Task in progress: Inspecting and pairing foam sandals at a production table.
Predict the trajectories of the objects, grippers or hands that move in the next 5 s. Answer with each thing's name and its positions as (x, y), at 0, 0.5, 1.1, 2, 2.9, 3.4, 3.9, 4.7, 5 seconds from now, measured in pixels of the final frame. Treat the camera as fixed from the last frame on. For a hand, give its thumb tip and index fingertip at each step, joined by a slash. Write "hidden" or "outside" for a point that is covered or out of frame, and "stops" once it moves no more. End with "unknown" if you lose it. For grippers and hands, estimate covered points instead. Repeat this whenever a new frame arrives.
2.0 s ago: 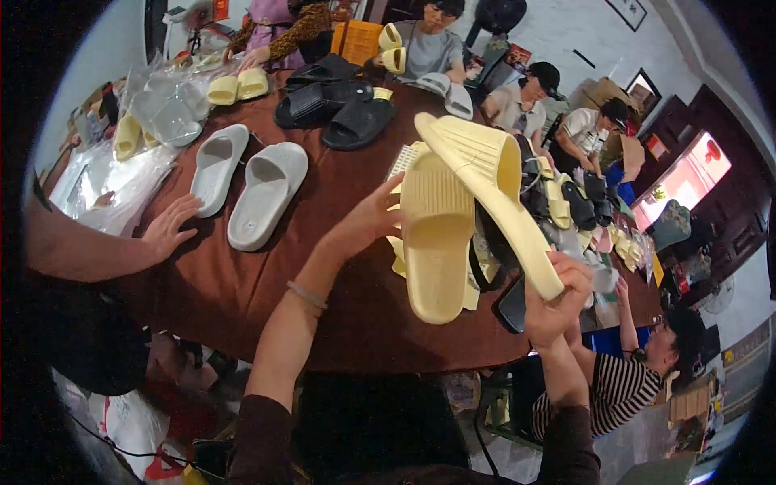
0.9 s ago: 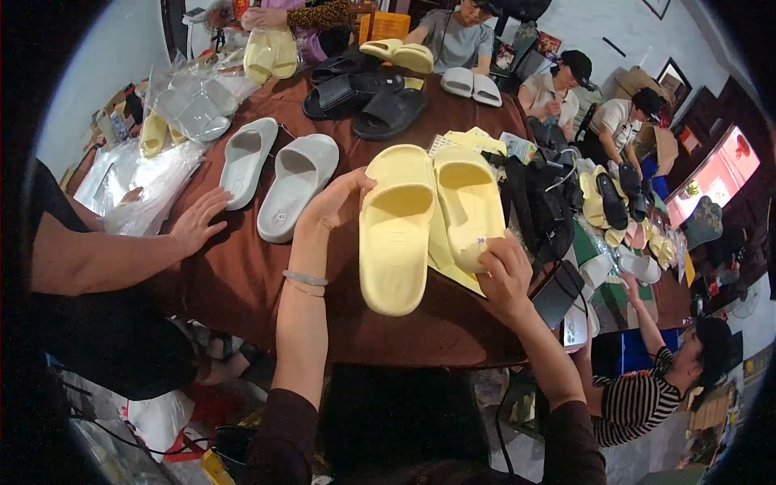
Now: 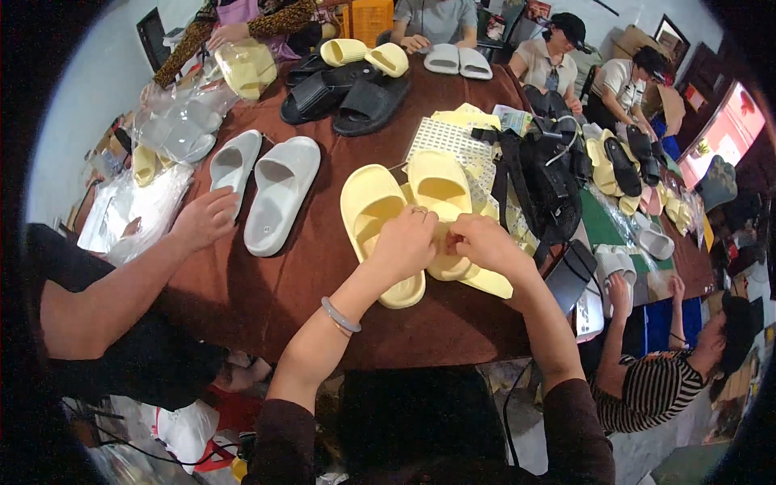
pair of yellow foam sandals: (412, 224) (410, 223) (410, 223) (411, 223) (410, 223) (409, 222) (415, 214) (248, 183) (250, 186)
yellow size sticker sheet: (487, 224) (487, 224) (487, 224) (487, 224) (487, 224) (487, 224) (487, 224) (487, 224) (460, 207)
left hand: (431, 240)/(428, 228) (427, 242)/(426, 230) (429, 241)/(425, 229) (431, 241)/(426, 228) (434, 237)/(427, 228) (417, 211)/(381, 210) (422, 201)/(402, 207) (275, 170)/(244, 171) (433, 222)/(424, 190)
right hand: (461, 247)/(455, 245) (454, 253)/(451, 246) (451, 256)/(449, 246) (453, 251)/(455, 247) (453, 234)/(451, 226) (448, 238)/(445, 231) (455, 240)/(450, 238) (471, 204)/(470, 194) (487, 213)/(495, 189)

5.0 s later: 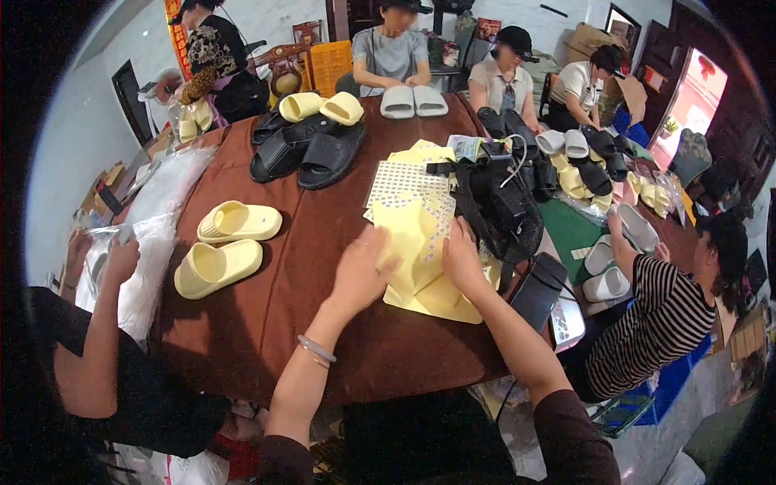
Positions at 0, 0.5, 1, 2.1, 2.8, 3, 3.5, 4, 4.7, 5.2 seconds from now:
pair of black foam sandals: hidden hidden (409, 135) (409, 135) (409, 135) (409, 135) (409, 135) (410, 135) (336, 109) (311, 256)
left hand: (395, 260)/(383, 232) (388, 271)/(395, 254) (369, 275)/(384, 258) (411, 292)/(414, 258) (419, 291)/(422, 262) (422, 290)/(424, 260) (414, 295)/(421, 278) (423, 297)/(427, 280) (342, 220)/(325, 207) (295, 221)/(337, 206)
right hand: (448, 243)/(453, 218) (454, 230)/(467, 211) (443, 244)/(453, 218) (455, 234)/(456, 216) (454, 222)/(444, 217) (441, 230)/(433, 225) (424, 239)/(421, 230) (418, 145)/(431, 137) (385, 113)/(379, 124) (334, 313)/(347, 311)

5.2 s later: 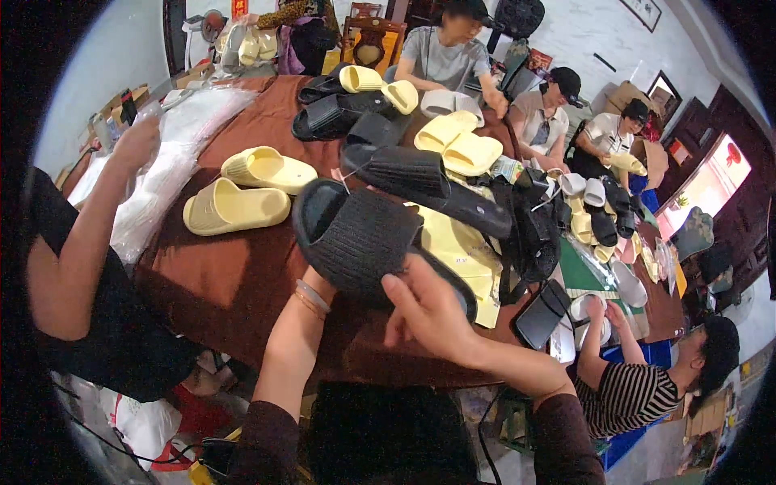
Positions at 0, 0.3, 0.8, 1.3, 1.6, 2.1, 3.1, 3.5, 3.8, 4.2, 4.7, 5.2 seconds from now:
pair of black foam sandals: (394, 218) (395, 269) (401, 270) (414, 270) (415, 272) (419, 268) (417, 271) stops
left hand: (357, 183)/(399, 183) (296, 178)/(297, 181) (427, 261)/(428, 233) (422, 256)/(425, 234) unknown
right hand: (384, 282)/(394, 285) (405, 287)/(398, 280) (460, 280)/(464, 273) (458, 277)/(460, 269) (457, 280)/(459, 273) (458, 279)/(461, 272) (458, 277)/(460, 272) (459, 281)/(461, 276) stops

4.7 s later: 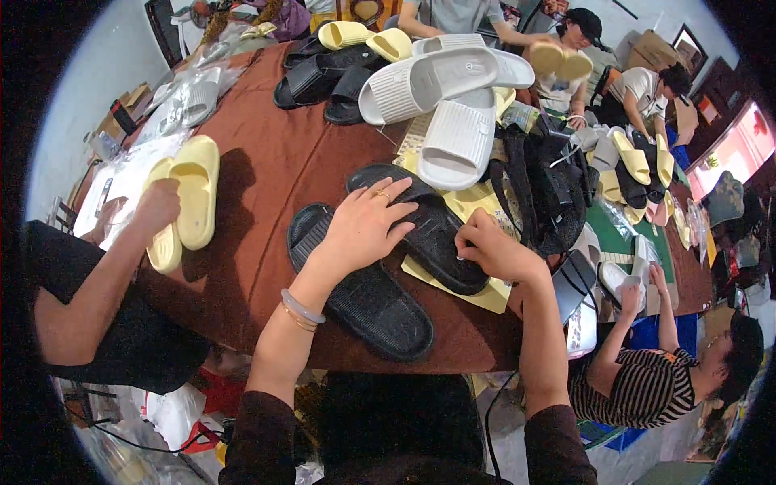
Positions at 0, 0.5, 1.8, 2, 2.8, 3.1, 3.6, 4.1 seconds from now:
pair of black foam sandals: (389, 257) (390, 256) (388, 254) (387, 258) (386, 270) stops
left hand: (409, 228)/(413, 208) (409, 226)/(412, 208) (395, 225)/(403, 206) (398, 221)/(412, 202) (399, 254)/(399, 192) (393, 254)/(402, 194) (390, 252)/(401, 193) (386, 251)/(401, 193)
right hand: (465, 256)/(464, 247) (467, 257)/(468, 250) (449, 262)/(452, 256) (457, 261)/(456, 258) (456, 295)/(458, 292) (452, 296)/(454, 291) (455, 296)/(453, 288) (448, 287)/(448, 275)

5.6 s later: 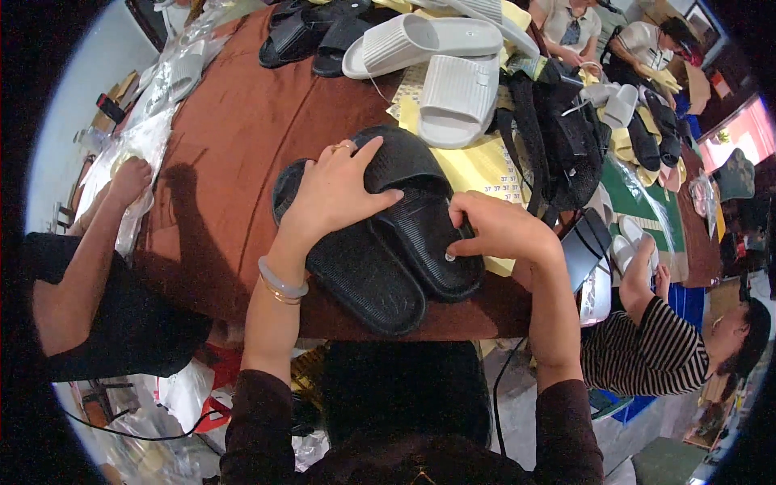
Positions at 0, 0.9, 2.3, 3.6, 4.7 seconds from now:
pair of black foam sandals: (382, 230) (191, 173) stops
pair of light grey foam sandals: (441, 72) (441, 72) (416, 73) (388, 193) (377, 193)
left hand: (393, 197)/(371, 139) (321, 134)/(303, 105) (390, 97)/(415, 70) (427, 193)/(427, 191) (396, 194)/(389, 180)
right hand: (453, 251)/(463, 224) (476, 155)/(479, 161) (460, 176)/(463, 171) (459, 174)/(459, 172) (466, 171)/(466, 164)

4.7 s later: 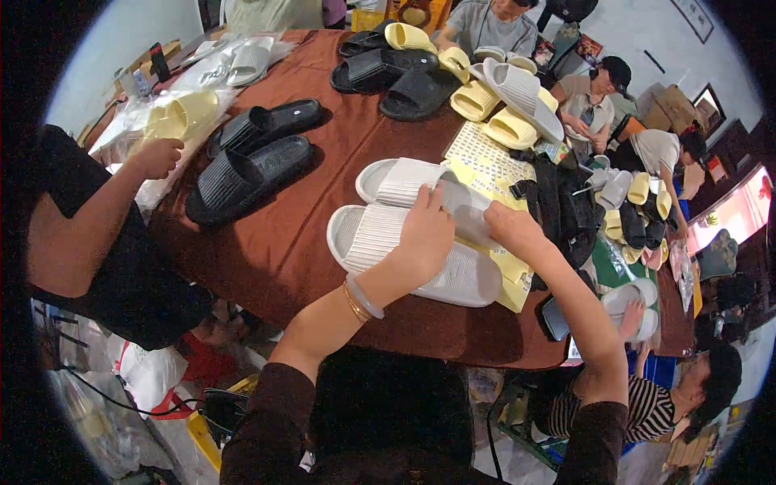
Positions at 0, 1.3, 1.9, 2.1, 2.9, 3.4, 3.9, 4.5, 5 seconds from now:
pair of light grey foam sandals: (421, 229) (425, 226) (425, 226) (423, 225) (433, 242) (432, 243) stops
left hand: (439, 233)/(435, 221) (434, 232)/(434, 222) (435, 230)/(434, 220) (432, 226)/(433, 222) (455, 238)/(457, 234) (464, 237)/(467, 233) (449, 219)/(451, 192) (443, 216)/(440, 187) (443, 218)/(441, 188)
right hand: (491, 227)/(493, 221) (490, 223)/(492, 220) (489, 218)/(493, 217) (499, 218)/(499, 215) (472, 287)/(474, 284) (469, 290)/(464, 288) (466, 292)/(469, 285) (463, 292)/(467, 285) (466, 282)/(468, 273)

